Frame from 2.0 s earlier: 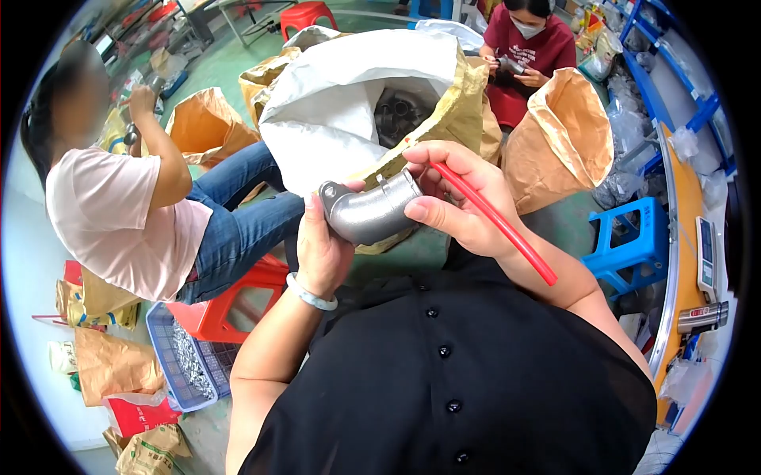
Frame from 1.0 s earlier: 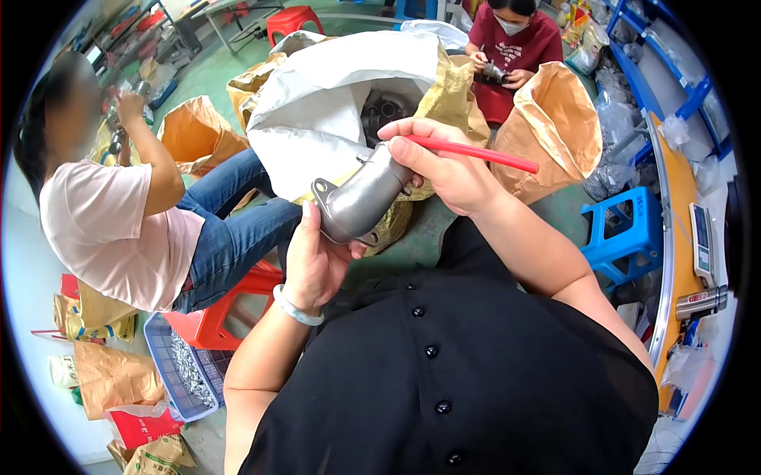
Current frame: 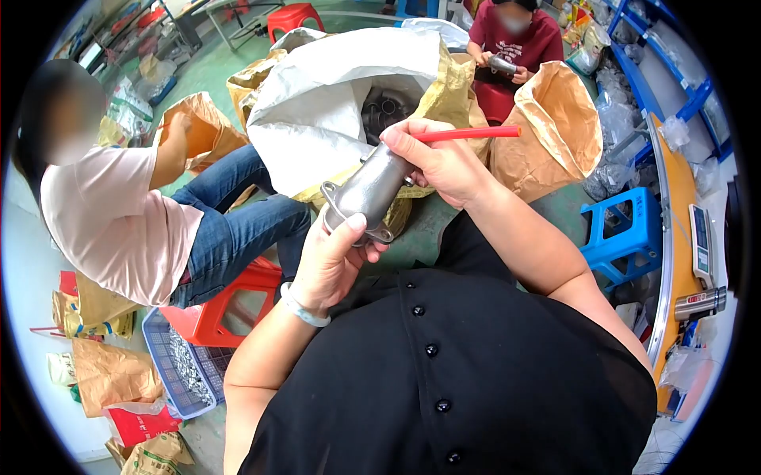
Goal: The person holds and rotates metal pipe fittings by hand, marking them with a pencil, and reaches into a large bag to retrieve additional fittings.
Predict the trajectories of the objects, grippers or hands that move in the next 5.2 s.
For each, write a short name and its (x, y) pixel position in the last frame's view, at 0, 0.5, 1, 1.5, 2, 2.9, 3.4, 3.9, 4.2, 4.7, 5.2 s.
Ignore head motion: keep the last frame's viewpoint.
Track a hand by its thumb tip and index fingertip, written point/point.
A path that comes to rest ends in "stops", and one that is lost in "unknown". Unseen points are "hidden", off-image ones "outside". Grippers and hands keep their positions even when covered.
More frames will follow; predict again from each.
gray metal elbow pipe fitting: (370, 194) (373, 192) (365, 177) (355, 167) (355, 158) (360, 160) (359, 162) (357, 162) (356, 161) (345, 154) (349, 164)
red pencil: (455, 134) (457, 133) (491, 188) (444, 231) (475, 208) (468, 199) (478, 198) (475, 187) (470, 183) (490, 158) (460, 175)
left hand: (359, 215)/(369, 194) (364, 220)/(371, 196) (336, 200)/(365, 186) (329, 194)/(359, 177) (332, 188)/(359, 167) (344, 193)/(360, 171) (340, 192)/(357, 174) (334, 192)/(359, 174) (328, 191)/(359, 174) (307, 185)/(352, 167) (309, 192)/(365, 189)
right hand: (389, 132)/(384, 148) (390, 134)/(386, 147) (414, 163)/(394, 139) (383, 212)/(375, 182) (411, 200)/(386, 164) (390, 180)/(395, 178) (397, 189)/(403, 190) (391, 177)/(399, 175) (386, 174)/(389, 169) (431, 124)/(416, 100) (405, 159)/(391, 125)

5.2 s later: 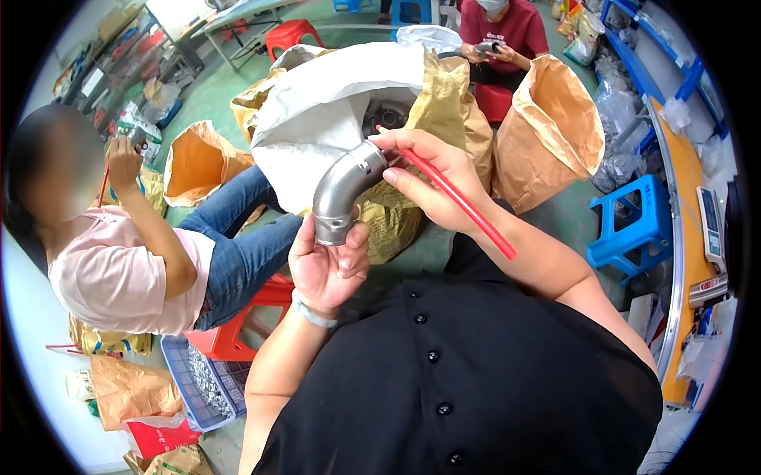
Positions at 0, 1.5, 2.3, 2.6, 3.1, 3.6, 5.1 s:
gray metal elbow pipe fitting: (341, 184) (354, 224) (400, 237) (409, 249) (414, 254) (416, 254) (393, 221)
red pencil: (448, 186) (447, 243) (468, 222) (460, 206) (452, 200) (457, 197) (462, 237)
left hand: (307, 213)/(360, 207) (341, 215)/(382, 217) (361, 189)/(389, 231) (377, 199)/(397, 238) (389, 201)/(403, 238) (391, 197)/(409, 244) (360, 183)/(395, 219)
right hand: (394, 175)/(377, 145) (393, 245)/(387, 211) (418, 220)/(400, 196) (397, 226)/(406, 223) (390, 229)/(402, 224) (398, 224)/(405, 219) (413, 224)/(408, 214)

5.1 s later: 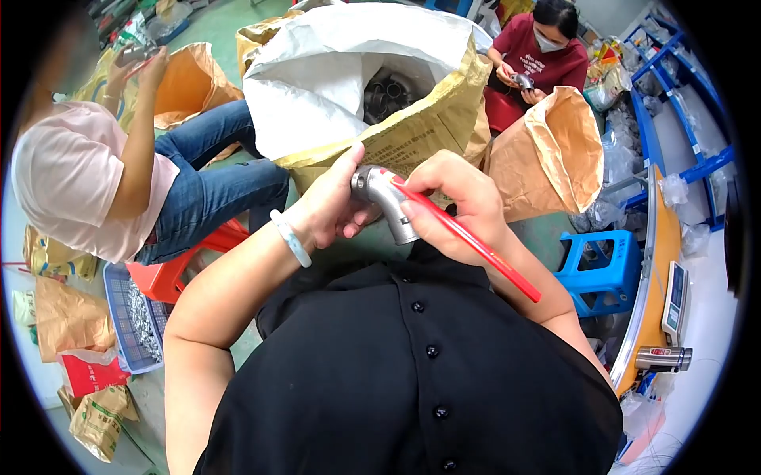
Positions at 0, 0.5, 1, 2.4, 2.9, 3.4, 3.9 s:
gray metal elbow pipe fitting: (386, 194) (383, 184) (387, 167) (417, 151) (424, 159) (426, 161) (417, 164)
red pencil: (464, 234) (471, 226) (467, 215) (503, 174) (506, 166) (502, 159) (495, 166)
left hand: (359, 143)/(384, 192) (346, 140)/(385, 186) (337, 137)/(387, 178) (343, 144)/(398, 219) (378, 170)/(412, 223) (402, 204)/(410, 224) (393, 194)/(396, 221)
right hand: (412, 204)/(412, 191) (418, 230)/(417, 174) (414, 213)/(433, 157) (461, 145)/(457, 121) (471, 155)/(461, 119) (473, 157)/(454, 110) (462, 159)/(448, 117)

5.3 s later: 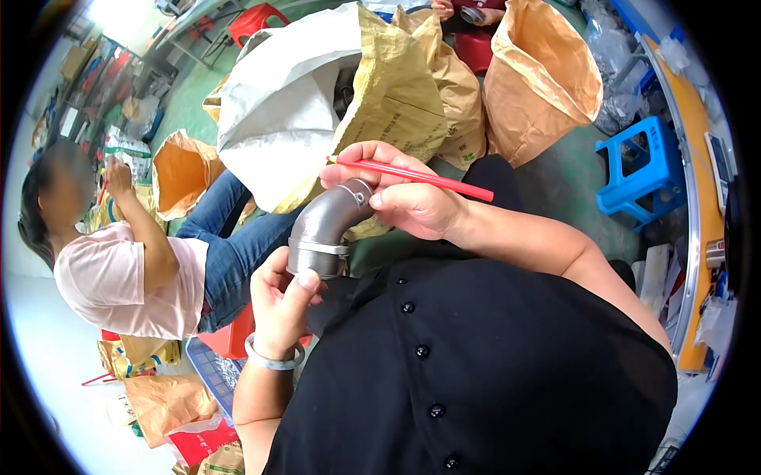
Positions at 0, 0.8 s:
gray metal elbow pipe fitting: (325, 217) (311, 206)
red pencil: (414, 176) (412, 205)
left hand: (312, 271)/(317, 264) (268, 236)/(326, 238)
right hand: (377, 201)/(343, 158) (359, 208)/(341, 161)

